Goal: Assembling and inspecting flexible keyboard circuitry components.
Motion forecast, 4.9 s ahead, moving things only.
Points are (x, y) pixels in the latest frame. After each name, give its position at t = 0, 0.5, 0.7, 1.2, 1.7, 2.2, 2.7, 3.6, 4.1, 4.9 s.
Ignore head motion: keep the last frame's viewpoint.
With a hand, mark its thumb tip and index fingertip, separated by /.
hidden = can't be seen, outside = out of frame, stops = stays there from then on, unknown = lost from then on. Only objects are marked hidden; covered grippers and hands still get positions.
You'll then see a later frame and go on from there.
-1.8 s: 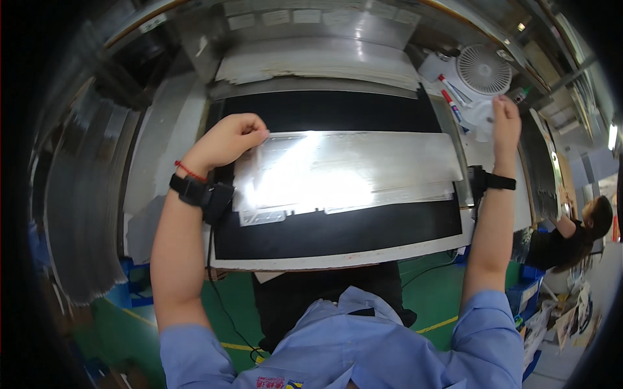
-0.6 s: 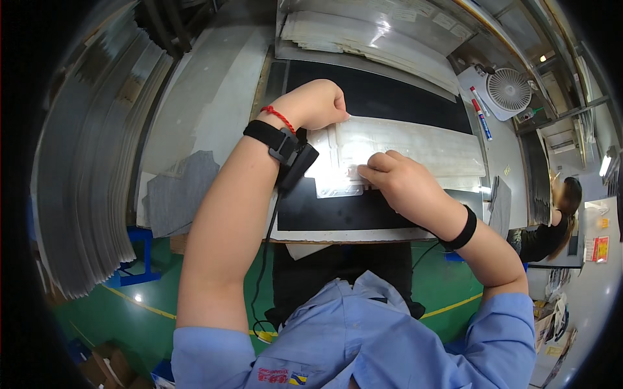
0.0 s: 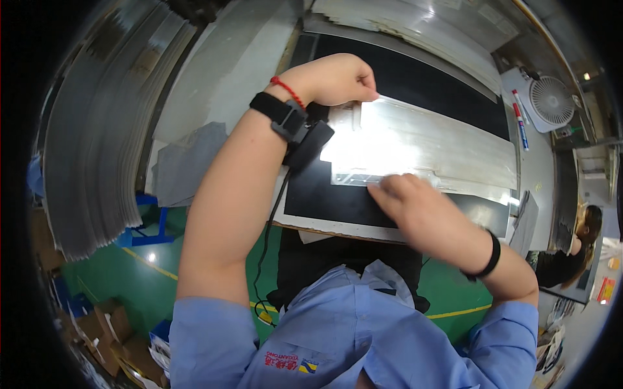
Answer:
white wiping cloth: (382, 182) (345, 205) (376, 192) (455, 207) (533, 141) (531, 140) (384, 157) (371, 165) (376, 216) (424, 215)
clear keyboard circuit film: (433, 148) (433, 145) (435, 147) (431, 117) (419, 101) hidden hidden hidden hidden hidden
clear keyboard circuit film: hidden hidden hidden hidden (426, 151) (426, 151) (425, 150) (423, 148) (426, 145) (432, 136)
left hand: (373, 97)/(365, 99) (373, 96)/(365, 96) (371, 98)/(364, 98) (362, 64)/(361, 71) (341, 46)/(342, 41) (326, 26)/(318, 21) (356, 124)/(361, 97) (360, 122)/(361, 98) (361, 118)/(357, 96) (369, 94)/(369, 95)
right hand: (395, 212)/(378, 188) (308, 245)/(299, 224) (327, 225)/(319, 204) (464, 206)/(439, 178) (545, 138)/(548, 125) (541, 138)/(544, 120) (403, 180)/(395, 167) (389, 192)/(381, 175) (401, 235)/(385, 215) (393, 258)/(384, 244)

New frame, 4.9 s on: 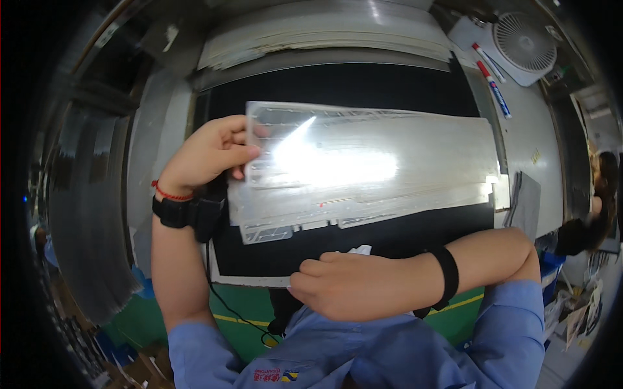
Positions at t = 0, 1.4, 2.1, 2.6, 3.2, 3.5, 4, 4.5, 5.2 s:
white wiping cloth: (359, 251) (317, 179) hidden hidden hidden (326, 194) (351, 175) (349, 243) (341, 225)
left hand: (259, 141)/(269, 136) (264, 164)/(264, 132) (265, 164)/(264, 132) (263, 163)/(264, 131) (264, 163)/(264, 131) (267, 163)/(261, 137) (266, 157)/(264, 136) (265, 154)/(264, 143) (265, 149)/(262, 141)
right hand: (322, 305)/(312, 291) (343, 197)/(322, 182) (345, 196)/(320, 180) (335, 195)/(316, 178) (336, 197)/(321, 182) (353, 211)/(344, 199) (352, 163)/(338, 145) (344, 234)/(332, 219) (342, 201)/(318, 179)

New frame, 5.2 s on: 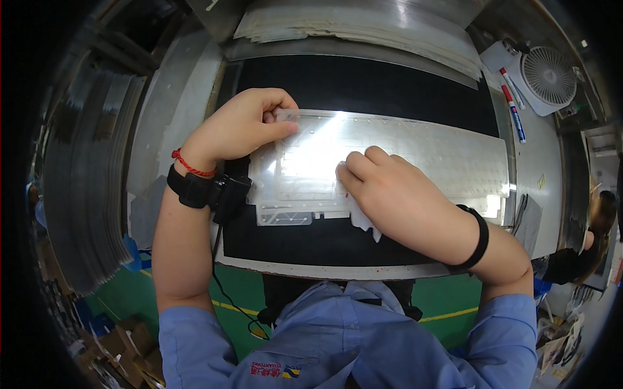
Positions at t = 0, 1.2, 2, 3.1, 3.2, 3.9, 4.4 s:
white wiping cloth: (363, 219) (394, 234) (361, 192) hidden hidden (488, 206) (476, 213)
clear keyboard circuit film: (391, 158) (382, 111) hidden hidden hidden hidden hidden
clear keyboard circuit film: hidden (405, 172) (391, 162) (396, 150) (394, 148) (373, 123) (376, 128)
left hand: (296, 130)/(292, 122) (261, 71)/(275, 63) (283, 146)/(285, 111) (281, 102)/(290, 98) (282, 103)/(292, 101) (239, 73)/(246, 69) (240, 79)/(247, 77)
right hand: (367, 195)/(346, 169) (361, 282)/(353, 266) (389, 222)/(373, 195) (382, 251)/(367, 227) (383, 253)/(367, 228) (499, 192)/(487, 174) (483, 200)/(474, 180)

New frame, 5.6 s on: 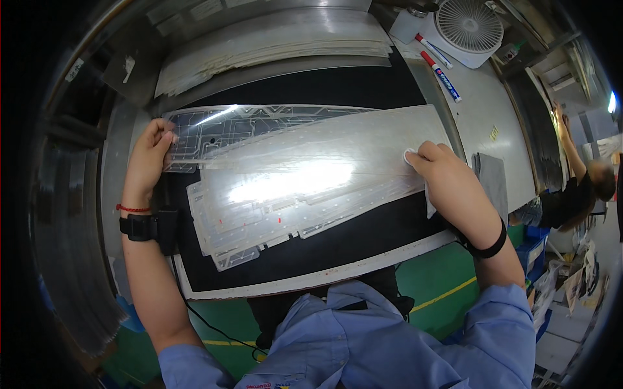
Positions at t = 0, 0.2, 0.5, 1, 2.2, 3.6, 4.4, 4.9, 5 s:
white wiping cloth: (424, 187) (420, 183) (421, 183) (423, 192) (332, 266) (238, 242) (282, 262) (293, 250) (276, 257)
clear keyboard circuit film: (323, 181) (323, 181) (323, 181) (323, 181) (320, 170) (310, 174) (313, 174) (310, 160) (309, 155)
left hand: (169, 133)/(174, 129) (169, 133)/(174, 129) (170, 132)/(174, 129) (168, 131)/(175, 127) (218, 186)/(216, 147) (228, 198)/(223, 159) (230, 198)/(220, 157) (228, 172)/(212, 142) (225, 164)/(214, 144)
right hand: (431, 172)/(412, 157) (425, 170)/(408, 153) (426, 169)/(409, 152) (429, 178)/(410, 164) (337, 261)/(306, 250) (270, 266)/(242, 238) (268, 290)/(252, 268) (267, 285)/(258, 270) (256, 292)/(251, 281)

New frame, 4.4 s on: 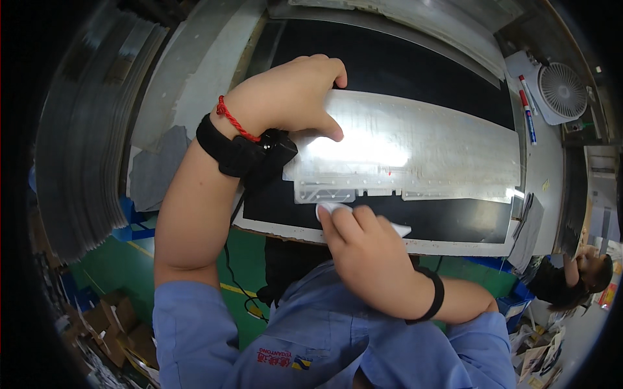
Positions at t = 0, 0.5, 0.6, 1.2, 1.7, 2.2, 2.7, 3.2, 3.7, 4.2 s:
white wiping cloth: (365, 218) (379, 210) (358, 211) (392, 193) (400, 201) (398, 201) (385, 172) (375, 176) stops
clear keyboard circuit film: (411, 146) (415, 132) (418, 127) (421, 119) (428, 113) hidden hidden hidden hidden hidden
clear keyboard circuit film: hidden hidden hidden hidden hidden (437, 140) (428, 144) (422, 144) stops
left hand: (331, 131)/(336, 86) (340, 104)/(335, 67) (346, 94)/(336, 70) (342, 78)/(345, 74) (335, 55)/(337, 64) (296, 9)/(300, 5) (328, 121)/(338, 84) (331, 125)/(337, 89) stops
right hand: (335, 243)/(329, 213) (335, 237)/(331, 217) (319, 241)/(318, 227) (385, 212)/(369, 179) (380, 217)/(370, 187) (379, 216)/(365, 188) (387, 200)/(380, 165) (375, 207)/(366, 171) (366, 208)/(357, 173) (373, 210)/(365, 174)

